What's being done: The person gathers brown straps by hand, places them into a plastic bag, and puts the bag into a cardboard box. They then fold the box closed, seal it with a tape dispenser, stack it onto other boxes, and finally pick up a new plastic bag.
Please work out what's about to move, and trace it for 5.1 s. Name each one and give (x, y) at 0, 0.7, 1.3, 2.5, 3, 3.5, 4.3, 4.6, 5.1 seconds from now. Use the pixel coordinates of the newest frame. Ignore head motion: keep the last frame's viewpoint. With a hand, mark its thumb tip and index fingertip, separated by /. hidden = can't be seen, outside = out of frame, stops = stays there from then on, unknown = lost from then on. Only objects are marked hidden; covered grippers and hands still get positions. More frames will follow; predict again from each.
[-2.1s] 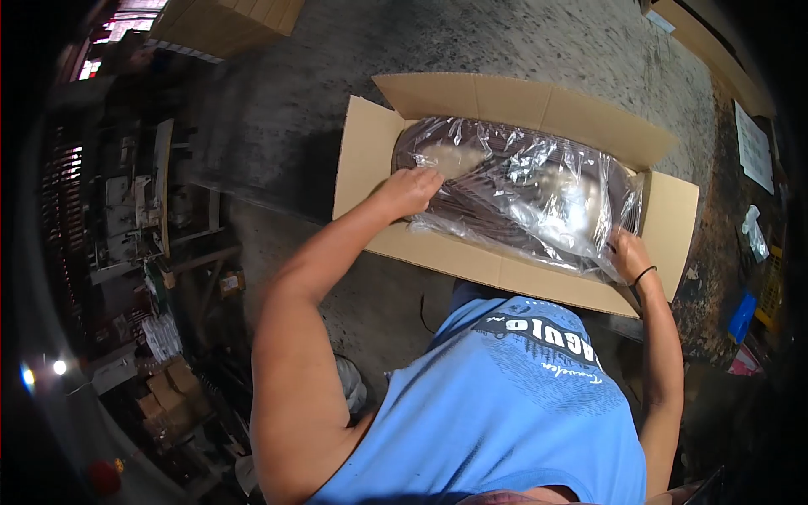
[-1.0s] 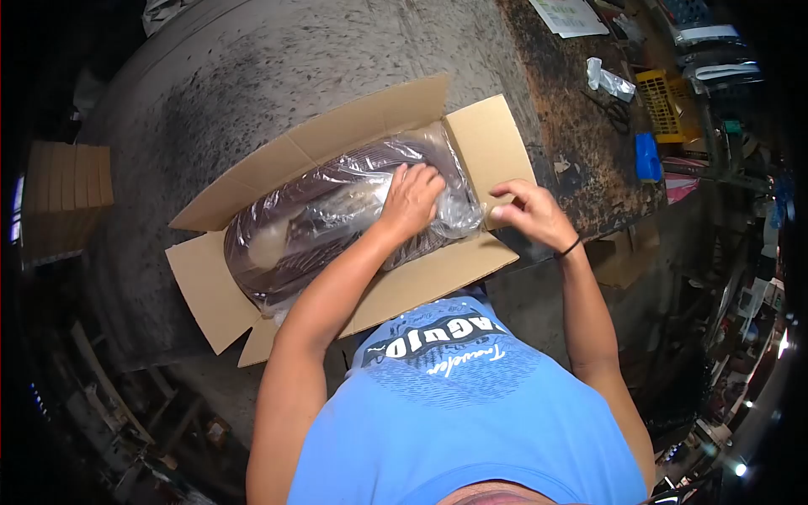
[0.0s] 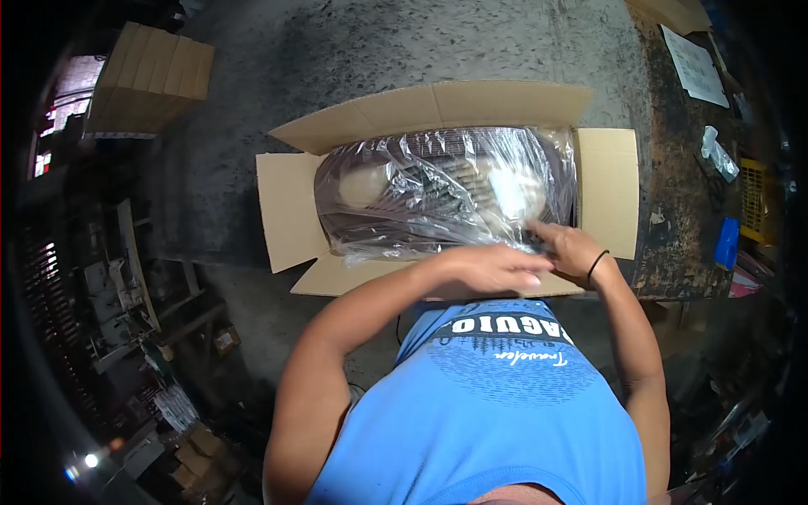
long cardboard box: (447, 192) (447, 192) (447, 192) (458, 188) (441, 187) (426, 194) (441, 185) (445, 180) (437, 186)
clear plastic bag of brown straps: (446, 192) (452, 192) (458, 194) (476, 186) (470, 181) (418, 205) stops
left hand: (532, 281)/(538, 267) (429, 186)/(425, 172) (450, 205)/(444, 173) (550, 186)/(553, 174) (550, 178)/(565, 151) (374, 258)/(373, 251) (356, 301)/(344, 238) (351, 218)/(321, 171) (311, 190)/(284, 186)
right hand: (540, 250)/(529, 213) (554, 249)/(552, 245) (554, 248)/(553, 246) (614, 205)/(622, 196) (559, 248)/(580, 214) (540, 259)/(549, 205) (548, 291)/(545, 248) (535, 196)/(545, 171) (507, 178)/(526, 146)

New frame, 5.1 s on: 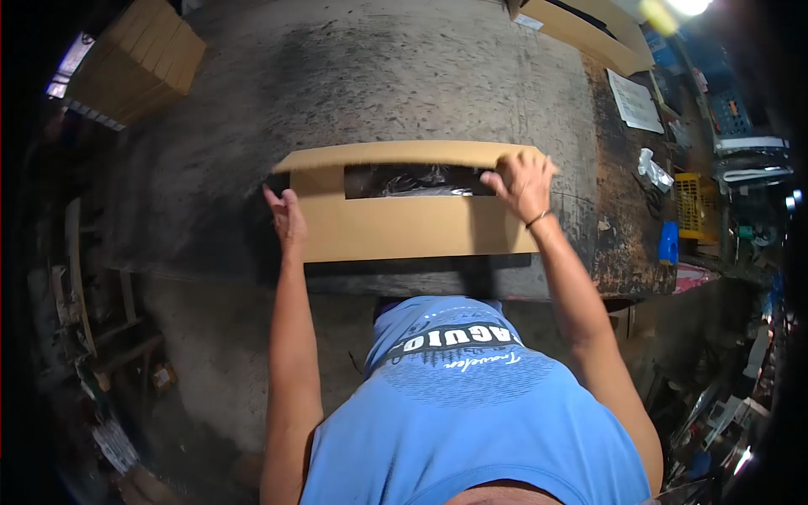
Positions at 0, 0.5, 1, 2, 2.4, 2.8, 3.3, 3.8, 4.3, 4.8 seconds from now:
long cardboard box: (412, 199) (418, 196) (506, 226) (512, 225) (524, 227) (502, 226) (502, 234) (513, 225) stops
blue tape dispenser: (668, 242) (668, 242) (668, 242) (668, 242) (665, 238) (668, 250) (554, 214) (538, 215) stops
left hand: (297, 188)/(264, 185) (303, 187)/(283, 180) (407, 233)/(376, 223) (502, 228)/(493, 199) (604, 216)/(595, 191) (432, 220)/(402, 201) (462, 239)/(454, 209) (536, 180)/(532, 194) (522, 164)/(518, 174) (515, 168)/(510, 175)
right hand: (485, 184)/(501, 158) (504, 205)/(521, 181) (594, 208)/(590, 203) (650, 233)/(656, 230) (651, 239)/(670, 231) (669, 249)/(676, 250) (556, 231)/(563, 203) (539, 237)/(555, 202) (547, 224)/(558, 197) (548, 222)/(557, 205)

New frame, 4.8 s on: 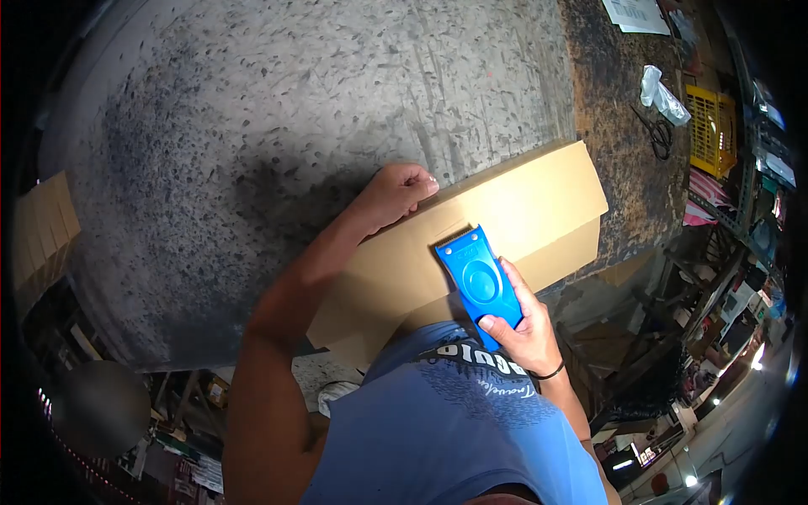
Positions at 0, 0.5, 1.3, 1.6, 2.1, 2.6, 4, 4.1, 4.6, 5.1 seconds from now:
blue tape dispenser: (480, 283) (478, 284) (478, 287) (478, 287) (475, 287) (479, 289) (505, 374) (503, 370) (496, 348) (498, 354)
left hand: (435, 186)/(432, 194) (433, 196)/(431, 192) (434, 206)/(444, 198) (406, 209)/(408, 216) (451, 186)/(458, 192) (451, 333)/(436, 287) (454, 318)/(433, 271) stops
right hand: (481, 319)/(504, 261) (480, 319)/(501, 263) (480, 322)/(500, 265) (483, 323)/(501, 266) (481, 325)/(500, 264) (479, 321)/(490, 259) (503, 391)/(520, 352) (500, 386)/(518, 348) (496, 364)/(511, 326) (497, 369)/(514, 333)

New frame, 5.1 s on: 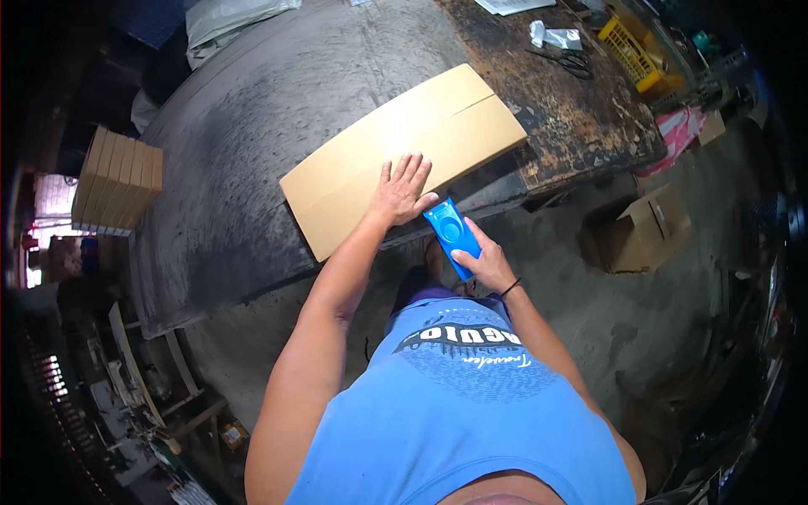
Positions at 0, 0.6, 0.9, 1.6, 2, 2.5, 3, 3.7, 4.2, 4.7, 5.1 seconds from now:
blue tape dispenser: (452, 235) (458, 244) (452, 230) (541, 300) (548, 318) (552, 310) (558, 280) (563, 210) (625, 104) stops
right hand: (455, 253)/(469, 219) (459, 263)/(476, 229) (446, 241)/(461, 220) (534, 307)/(555, 290) (542, 326)/(564, 310) (547, 318)/(567, 299) (552, 285)/(571, 267) (556, 219)/(572, 197) (616, 109)/(635, 95) (604, 93)/(614, 78) (537, 109)/(535, 91)

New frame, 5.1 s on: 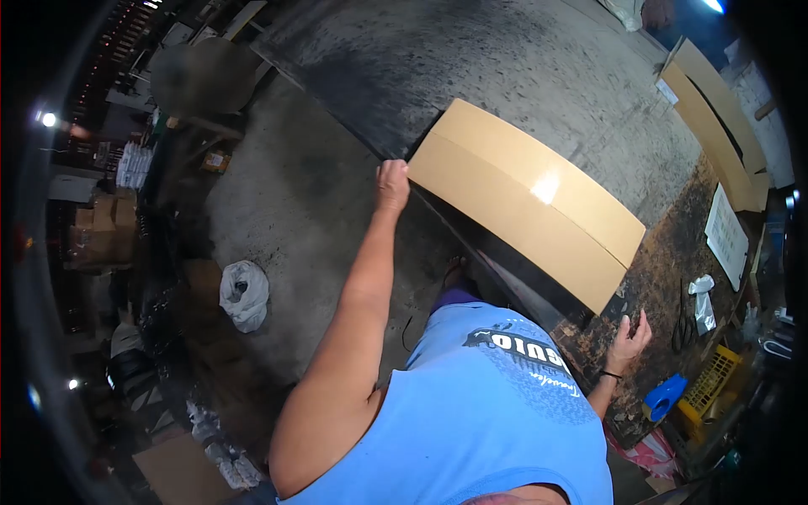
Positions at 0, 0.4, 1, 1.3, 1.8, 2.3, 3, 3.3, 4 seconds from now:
long cardboard box: (530, 199) (528, 191) (526, 209) (512, 225) (377, 183) (277, 148) (283, 33) outside outside
left hand: (405, 168)/(405, 167) (408, 164)/(409, 173) (422, 182)/(416, 188) (412, 225)/(404, 217) (292, 237)/(299, 234) (224, 212)/(231, 210) (220, 79)/(229, 73) (234, 21)/(244, 16) outside
right hand: (627, 317)/(643, 309) (593, 298)/(615, 293) (611, 285)/(610, 284) (614, 280)/(612, 277) (492, 169)/(500, 160) (355, 99)/(371, 94) (347, 15)/(363, 16) outside outside

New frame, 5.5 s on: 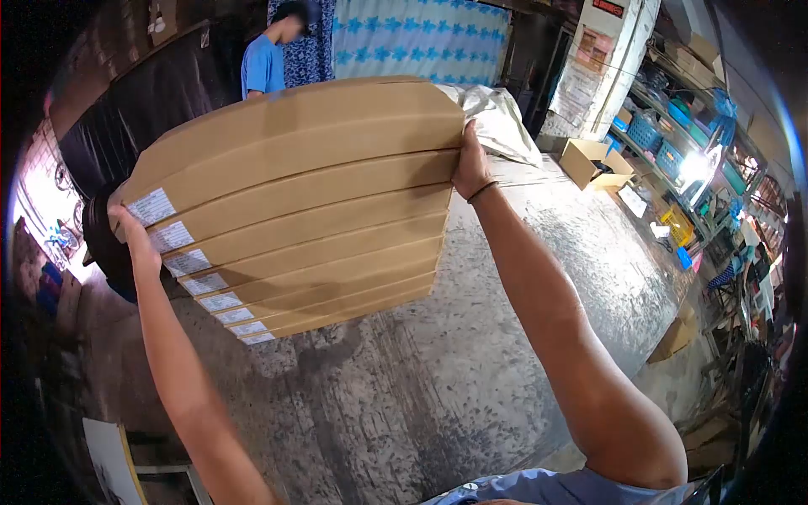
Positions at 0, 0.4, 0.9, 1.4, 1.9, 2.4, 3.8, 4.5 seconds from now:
long cardboard box: (288, 141) (302, 140) (285, 148) (278, 124) stops
left hand: (110, 206)/(131, 192) (114, 216)/(132, 202) (136, 219)/(151, 217) (159, 251)/(169, 244) (333, 485)/(303, 472) (488, 492)/(481, 463) (682, 368)/(683, 364) (659, 297)/(652, 285)
right hand: (472, 118)/(440, 120) (474, 122)/(442, 126) (479, 124)/(459, 119) (479, 187)/(474, 177) (533, 445)/(547, 423) (566, 493)/(566, 491) (658, 436)/(652, 441) (687, 407)/(683, 411)

